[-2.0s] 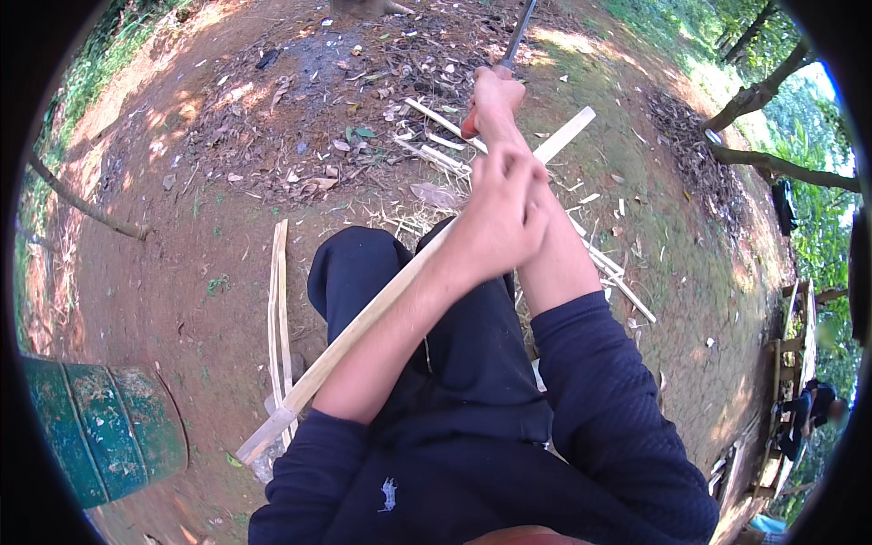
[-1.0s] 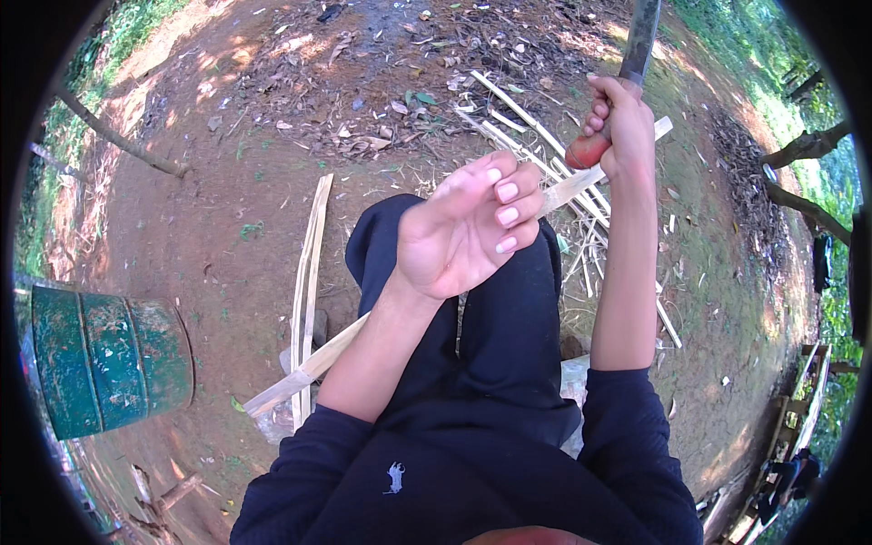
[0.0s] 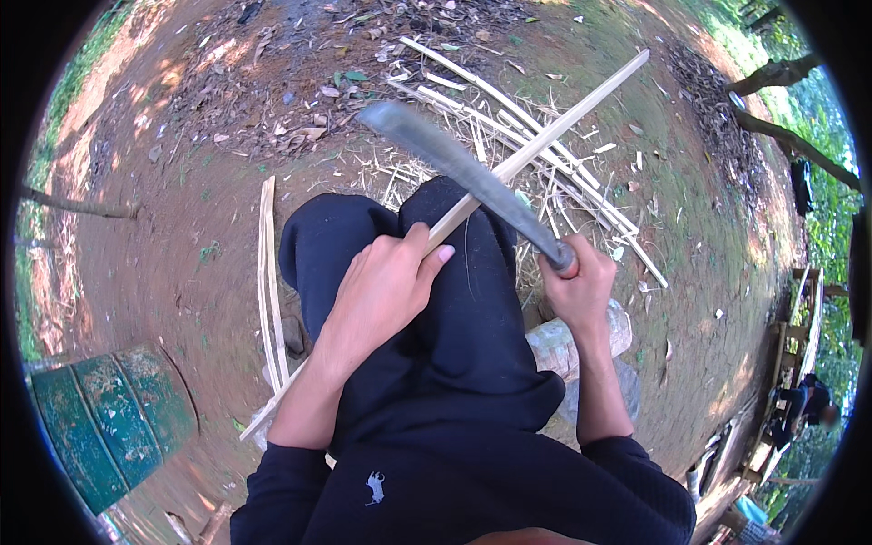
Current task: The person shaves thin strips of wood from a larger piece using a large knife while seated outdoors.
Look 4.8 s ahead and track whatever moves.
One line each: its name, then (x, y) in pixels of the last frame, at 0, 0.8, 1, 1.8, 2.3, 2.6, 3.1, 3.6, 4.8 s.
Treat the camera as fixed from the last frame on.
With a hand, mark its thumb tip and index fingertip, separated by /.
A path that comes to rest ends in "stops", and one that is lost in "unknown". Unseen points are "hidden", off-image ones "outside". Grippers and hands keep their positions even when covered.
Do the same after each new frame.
machete with reddish handle: (480, 181) (611, 162) (595, 153) (593, 158) (637, 184) (495, 204) (506, 195) (616, 154) (630, 223)
long pale wooden strip: (450, 221) (464, 244) (461, 235) (466, 230) (457, 230) (456, 232) (450, 233) (449, 232) (436, 252)
left hand: (447, 255)/(417, 255) (434, 274)/(409, 282) (430, 266)/(404, 275) (420, 267)/(393, 278) (421, 238)/(399, 267) (425, 235)/(409, 262) (427, 232)/(406, 263) (422, 232)/(405, 263) (410, 244)/(401, 243)
right hand: (547, 249)/(561, 248) (604, 228)/(608, 233) (601, 224)/(604, 232) (626, 220)/(629, 231) (596, 244)/(596, 261) (549, 255)/(557, 262) (561, 238)/(569, 231) (610, 214)/(615, 225) (597, 261)/(601, 270)

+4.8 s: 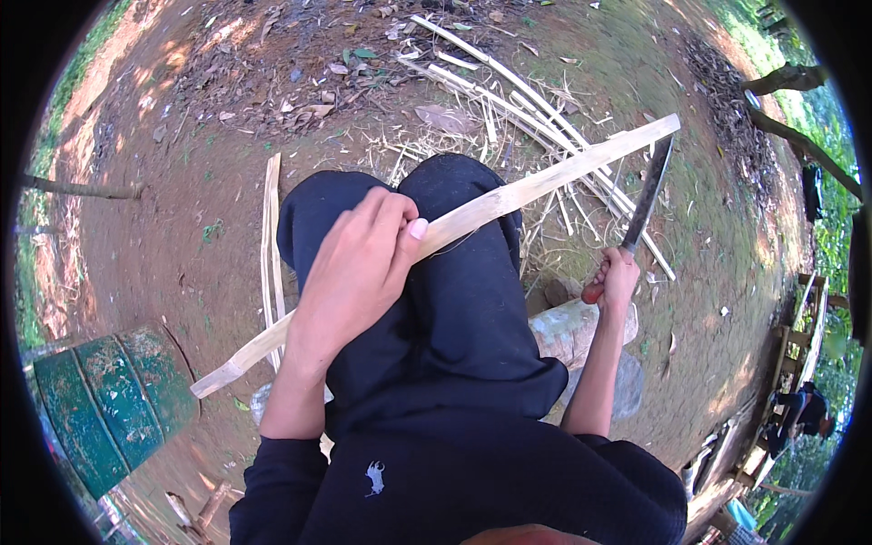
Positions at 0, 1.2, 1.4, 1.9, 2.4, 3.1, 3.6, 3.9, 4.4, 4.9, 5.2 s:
machete with reddish handle: (642, 211) (641, 216) (635, 206) (607, 136) (453, 192) (587, 145) (535, 155) (534, 167) (629, 145) (454, 233) (437, 230)
long pale wooden strip: (443, 232) (139, 36) (133, 67) (419, 168) (474, 234) (481, 220) (481, 215) (490, 211) (471, 219) (479, 234) (489, 233)
right hand: (607, 248)/(610, 257) (607, 245)/(609, 252) (601, 237)/(603, 248) (565, 210)/(575, 232) (521, 246)/(534, 248) (594, 219)/(598, 230) (572, 221)/(580, 226) (566, 232)/(573, 240) (614, 212)/(615, 220) (540, 278)/(545, 279) (529, 282)/(537, 281)

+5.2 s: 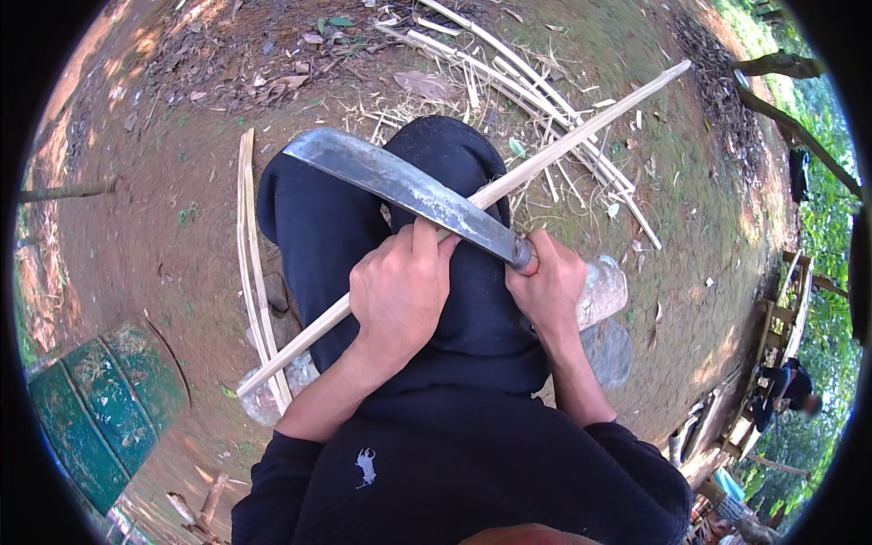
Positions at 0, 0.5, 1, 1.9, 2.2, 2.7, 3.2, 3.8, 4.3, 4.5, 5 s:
machete with reddish handle: (422, 198) (606, 130) (399, 210) (635, 124) (524, 150) (664, 160) (529, 168) (548, 150) (571, 133) (624, 126) (648, 158)
long pale wooden strip: (480, 200) (463, 210) (486, 195) (465, 205) (479, 198) (390, 165) (402, 191) (451, 193) (445, 203) (448, 200) (458, 207)
left hand: (454, 238)/(429, 239) (447, 238)/(421, 241) (439, 240)/(424, 232) (440, 231)/(415, 235) (430, 234)/(405, 232) (268, 281)/(254, 303) (246, 261)/(229, 276) (465, 199)/(406, 213) (436, 211)/(393, 233) (442, 208)/(394, 227) (443, 222)/(390, 230)
right hand: (521, 252)/(529, 251) (612, 201)/(611, 214) (514, 239)/(520, 238) (635, 193)/(634, 202) (592, 206)/(596, 214) (626, 213)/(625, 229) (555, 224)/(564, 229) (559, 216)/(568, 232) (589, 195)/(594, 202) (612, 189)/(613, 204) (632, 204)/(632, 215)

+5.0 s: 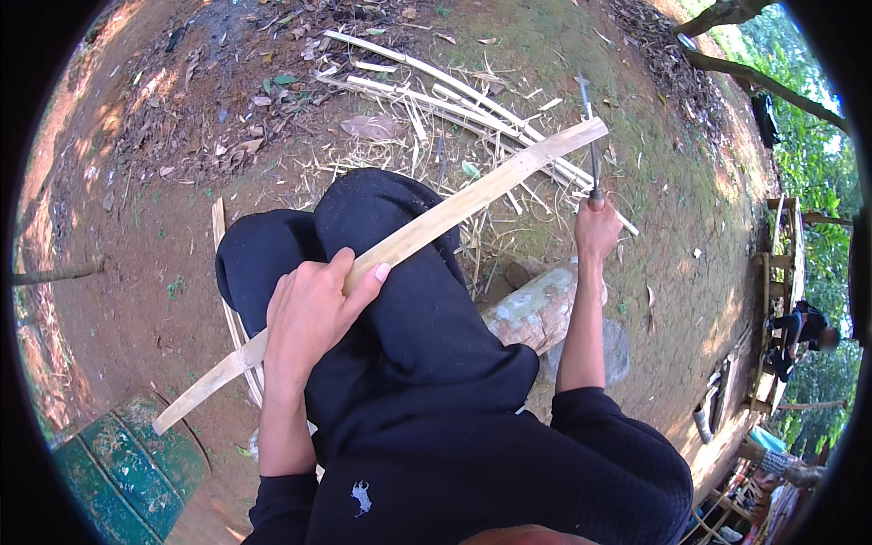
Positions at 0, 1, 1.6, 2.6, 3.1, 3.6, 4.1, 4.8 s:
machete with reddish handle: (594, 147) (523, 154) (531, 172) (571, 167) (518, 141) (523, 128) (407, 147) (414, 196)
long pale wooden strip: (395, 248) (397, 259) (398, 267) (217, 114) (169, 59) (203, 124) (341, 236) (369, 283)
left hand: (382, 266)/(339, 282) (378, 285)/(350, 297) (391, 288)/(358, 297) (235, 96)/(235, 102) (170, 32)/(170, 43) (138, 151)/(150, 148) (311, 242)/(310, 234) (374, 276)/(382, 258)
right hand: (588, 197)/(590, 208) (581, 203)/(586, 207) (561, 236)/(569, 246) (545, 226)/(551, 240) (525, 216)/(536, 229) (507, 206)/(521, 224) (474, 218)/(489, 226) (477, 241)/(487, 245)

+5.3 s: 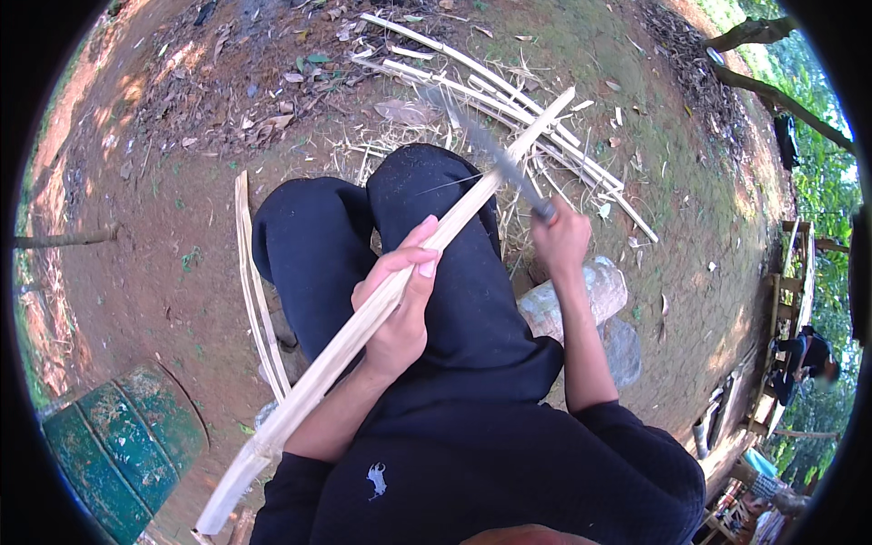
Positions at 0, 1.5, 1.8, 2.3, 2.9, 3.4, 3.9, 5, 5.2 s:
machete with reddish handle: (497, 157) (486, 166) (499, 148) (542, 146) (470, 176) (551, 172) (616, 185) (630, 184) (635, 187)
long pale wooden strip: (411, 267) (420, 278) (409, 266) (411, 249) (385, 259) (384, 264) (377, 261) (343, 267) (331, 271)
left hand: (427, 263)/(433, 253) (447, 266)/(451, 267) (434, 256)/(439, 254) (409, 251)/(412, 244) (305, 299)/(327, 321) (320, 307)/(316, 324) (278, 306)/(287, 325) (330, 223)/(368, 234) (388, 231)/(386, 223)
right hand: (541, 212)/(545, 217) (535, 218)/(540, 225) (536, 211)/(537, 212) (570, 196)/(572, 203) (535, 214)/(542, 218) (572, 216)/(570, 220) (626, 219)/(627, 226) (595, 215)/(589, 197) (593, 217)/(585, 204)

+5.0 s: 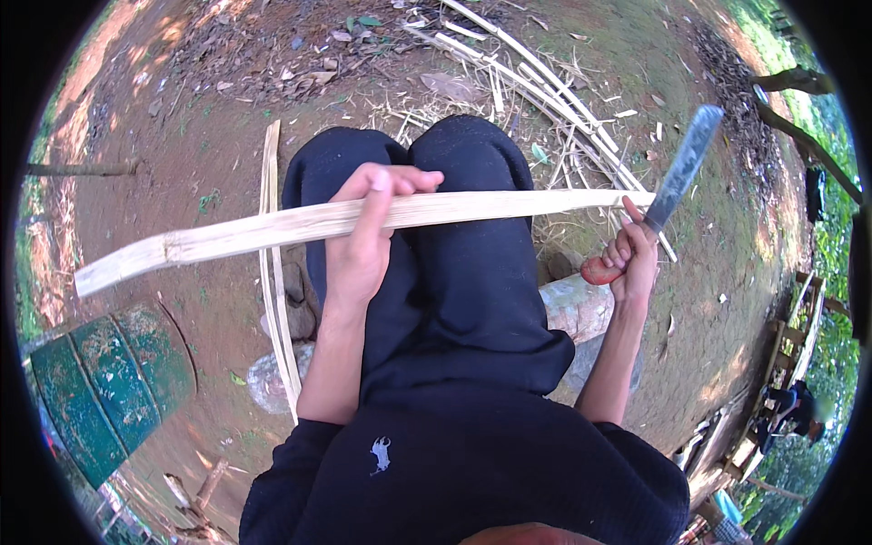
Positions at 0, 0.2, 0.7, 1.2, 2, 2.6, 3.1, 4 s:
machete with reddish handle: (668, 195) (672, 198) (652, 146) (609, 118) (633, 141) (612, 87) (601, 82) (540, 3)
long pale wooden strip: (388, 213) (373, 216) (329, 215) (318, 224) (237, 207) (295, 302) (301, 300) (268, 303)
left hand: (375, 170)/(412, 189) (434, 189)/(432, 182) (425, 185)/(443, 181) (415, 172)/(437, 172) (216, 232)/(238, 201) (288, 321)/(296, 300) (293, 314)/(299, 297) outside/(643, 541)
right hand: (629, 218)/(625, 200) (628, 219)/(621, 206) (596, 196)/(600, 179) (571, 194)/(573, 190) (591, 196)/(593, 200) (571, 151)/(574, 157) (564, 150)/(568, 159) (532, 96)/(544, 114)

